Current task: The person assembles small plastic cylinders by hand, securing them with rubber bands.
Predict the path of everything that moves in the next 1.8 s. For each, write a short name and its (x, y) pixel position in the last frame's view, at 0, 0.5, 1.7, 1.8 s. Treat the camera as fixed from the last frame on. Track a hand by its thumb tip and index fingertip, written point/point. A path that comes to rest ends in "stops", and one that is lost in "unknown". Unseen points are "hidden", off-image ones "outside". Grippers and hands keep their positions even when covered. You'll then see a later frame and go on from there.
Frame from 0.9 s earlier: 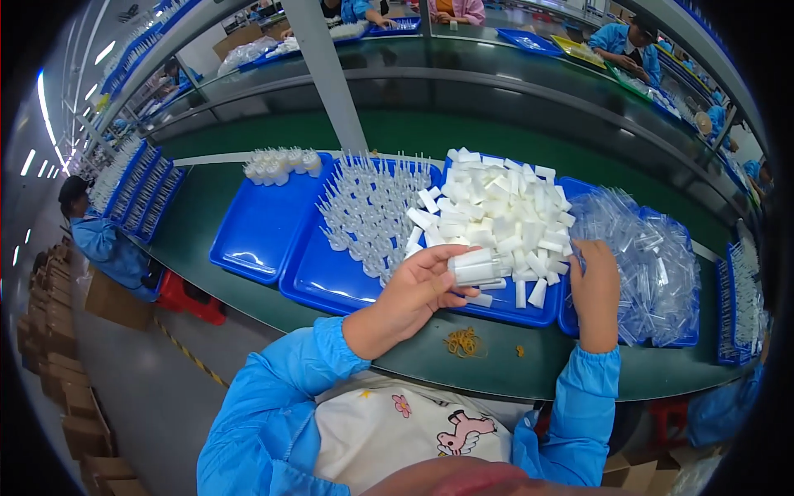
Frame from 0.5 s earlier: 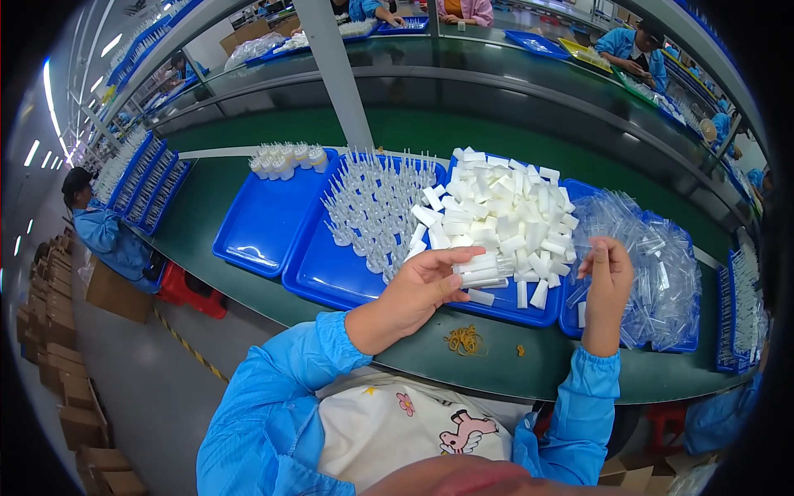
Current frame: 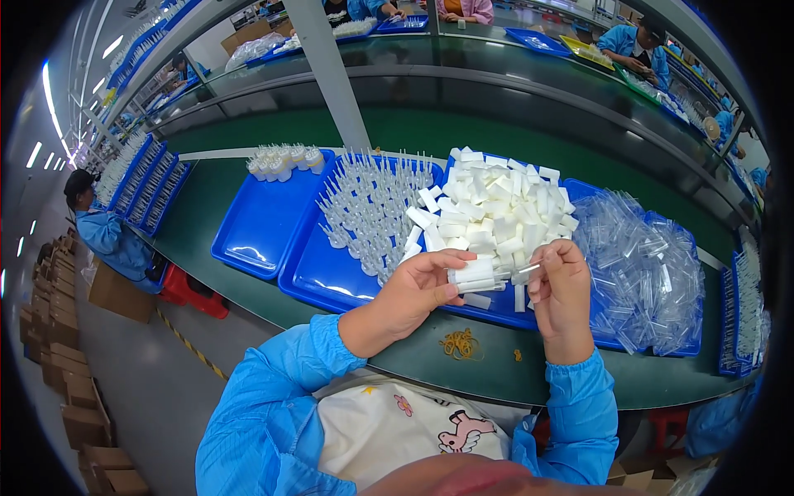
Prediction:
clear plastic tube: (530, 269) (520, 270) (513, 268) (512, 268)
right hand: (550, 250)/(545, 253) (542, 267)/(540, 250) (526, 275)/(528, 254) (526, 275)/(529, 254)

